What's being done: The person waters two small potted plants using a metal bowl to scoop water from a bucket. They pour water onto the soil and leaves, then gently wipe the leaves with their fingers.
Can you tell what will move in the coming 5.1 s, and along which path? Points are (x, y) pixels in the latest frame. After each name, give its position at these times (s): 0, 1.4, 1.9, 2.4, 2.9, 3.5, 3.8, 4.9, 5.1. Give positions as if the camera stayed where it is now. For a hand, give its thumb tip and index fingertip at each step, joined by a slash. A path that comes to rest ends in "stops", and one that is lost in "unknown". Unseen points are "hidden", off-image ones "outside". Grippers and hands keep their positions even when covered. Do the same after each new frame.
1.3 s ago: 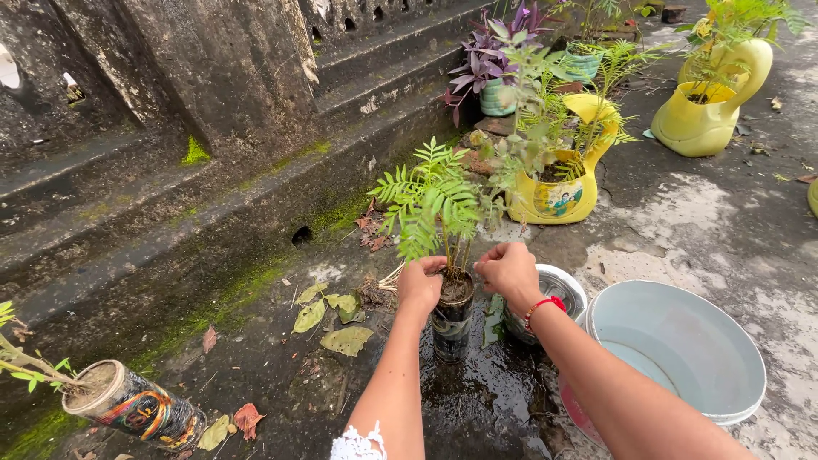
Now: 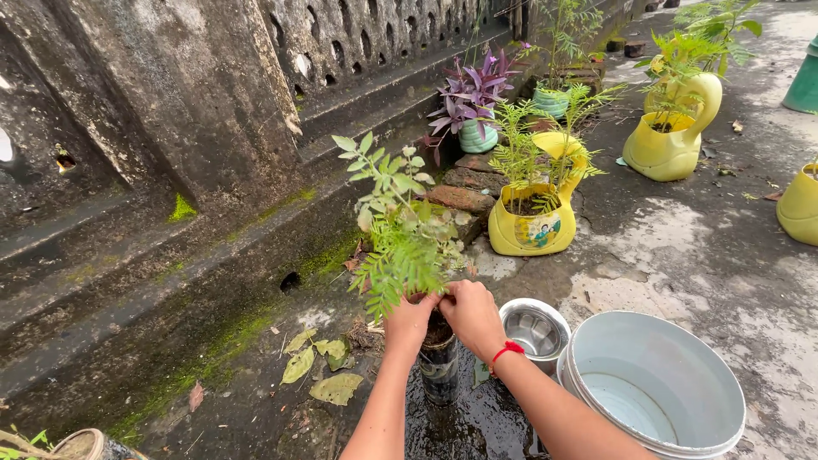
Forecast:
left hand: (439, 291)/(425, 287) (466, 253)/(449, 210) (460, 242)/(454, 207) (459, 245)/(453, 208) (446, 234)/(434, 196) (455, 234)/(446, 218) (459, 230)/(454, 216) (523, 192)/(526, 144) (592, 234)/(630, 172)
right hand: (444, 299)/(443, 294) (483, 245)/(472, 224) (483, 250)/(480, 250) (494, 243)/(495, 243) (514, 221)/(533, 170) (482, 225)/(478, 233) (472, 225)/(467, 228) (502, 240)/(502, 230) (532, 262)/(521, 248)

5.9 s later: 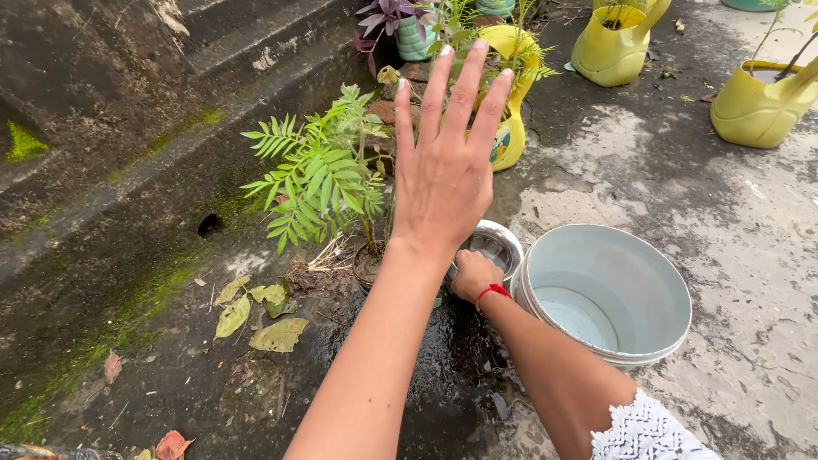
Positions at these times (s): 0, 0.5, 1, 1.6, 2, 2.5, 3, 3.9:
small round steel pot: (487, 259) (462, 320) (466, 310) (459, 317) (467, 330) (457, 334) (575, 143) outside
left hand: (469, 142)/(502, 75) (463, 137)/(506, 67) (444, 136)/(488, 73) (446, 131)/(486, 75) (414, 118)/(465, 31) (423, 145)/(433, 88) (438, 53)/(405, 43) outside
right hand: (459, 277)/(458, 265) (451, 340)/(445, 324) (450, 301)/(448, 292) (450, 303)/(446, 302) (461, 353)/(457, 326) (453, 314)/(443, 271) (527, 160)/(501, 107) outside

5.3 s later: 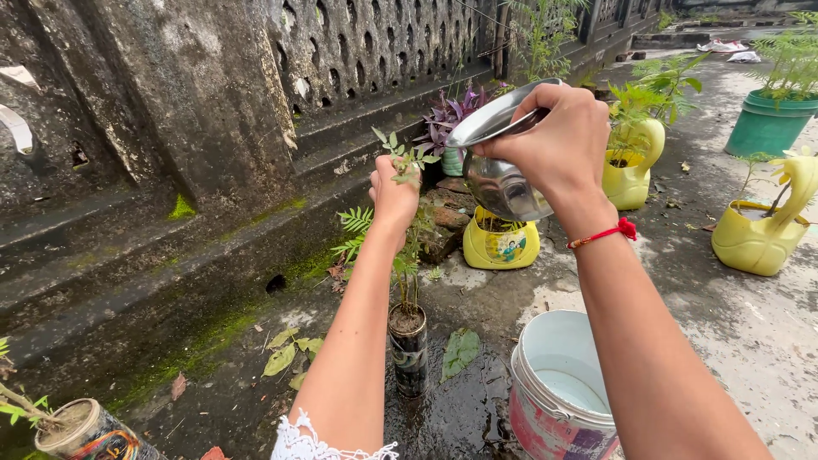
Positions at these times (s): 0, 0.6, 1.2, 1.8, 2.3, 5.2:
small round steel pot: (510, 153) (488, 149) (462, 164) (468, 174) (470, 170) (465, 193)
left hand: (413, 173)/(399, 164) (376, 159)/(386, 166) (406, 194)/(408, 181) (413, 201)/(406, 181) (399, 205)/(411, 187) (430, 231)/(403, 189)
right hand: (481, 144)/(520, 121) (459, 142)/(497, 121) (437, 149)/(473, 128) (447, 153)/(468, 138) (441, 155)/(463, 147) (443, 184)/(459, 168)

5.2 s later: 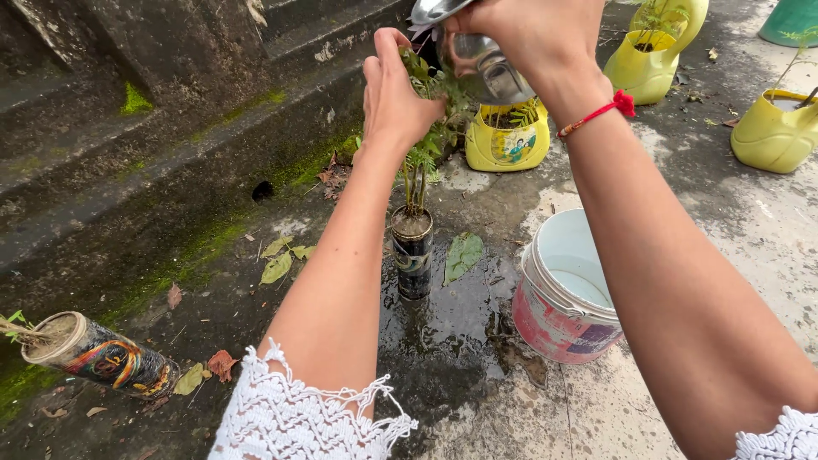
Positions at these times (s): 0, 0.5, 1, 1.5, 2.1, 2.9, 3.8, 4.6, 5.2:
small round steel pot: (486, 41) (514, 15) outside outside outside outside outside outside outside
left hand: (436, 105)/(401, 46) (393, 66)/(389, 58) (386, 36)/(407, 61) (384, 21)/(392, 27) (410, 29)/(413, 30) (384, 28)/outside (478, 78)/(428, 69) (445, 66)/(442, 66) (429, 43)/(420, 36)
right hand: (457, 28)/(480, 3) outside outside outside outside outside outside outside outside

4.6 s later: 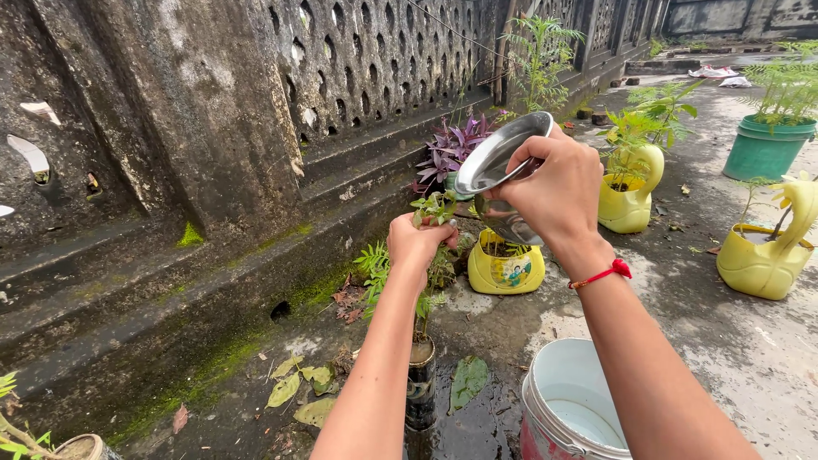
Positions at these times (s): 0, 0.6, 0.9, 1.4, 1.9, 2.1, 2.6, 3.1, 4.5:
small round steel pot: (511, 179) (534, 180) (520, 171) (484, 193) (480, 168) (460, 178) (495, 164) (481, 145) (473, 166)
left hand: (450, 230)/(448, 229) (437, 213)/(431, 206) (416, 210)/(410, 213) (430, 276)/(424, 260) (402, 256)/(408, 242) (414, 261)/(422, 242) (370, 262)/(380, 240) (378, 257)/(373, 255) (394, 251)/(393, 255)
right hand: (493, 186)/(515, 171) (515, 172)/(542, 158) (502, 169)/(527, 153) (466, 194)/(490, 179) (461, 179)/(483, 165) (448, 194)/(465, 182) (474, 160)/(501, 147) (463, 140)/(492, 123) (453, 166)/(477, 152)

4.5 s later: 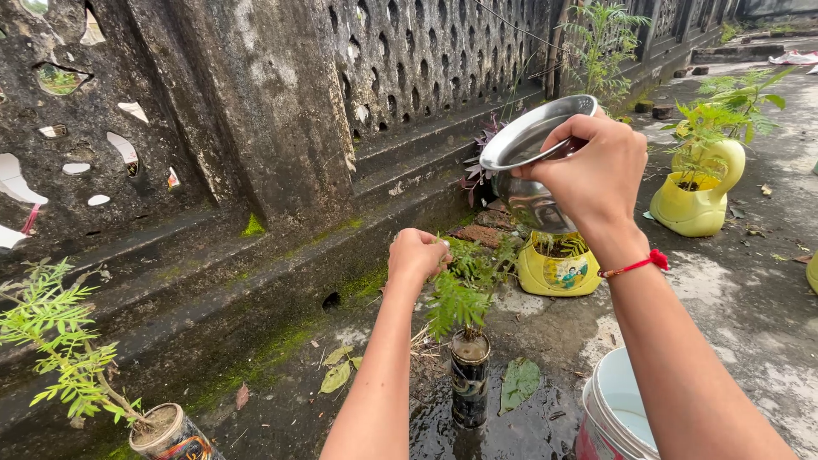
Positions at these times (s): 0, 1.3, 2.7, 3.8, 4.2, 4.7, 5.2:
small round steel pot: (542, 164) (544, 169) (568, 181) (592, 171) (587, 187) (573, 182) (585, 249)
left hand: (447, 248)/(445, 252) (470, 250)/(464, 248) (492, 239)/(484, 245) (490, 205)/(470, 204) (497, 219)/(490, 220) (505, 223)/(495, 213) (562, 249)/(542, 213)
right hand: (519, 163)/(547, 149) (522, 178)/(543, 165) (548, 186)/(573, 169) (572, 179)/(595, 169) (563, 190)/(587, 176) (553, 195)/(577, 182) (569, 237)/(589, 237)

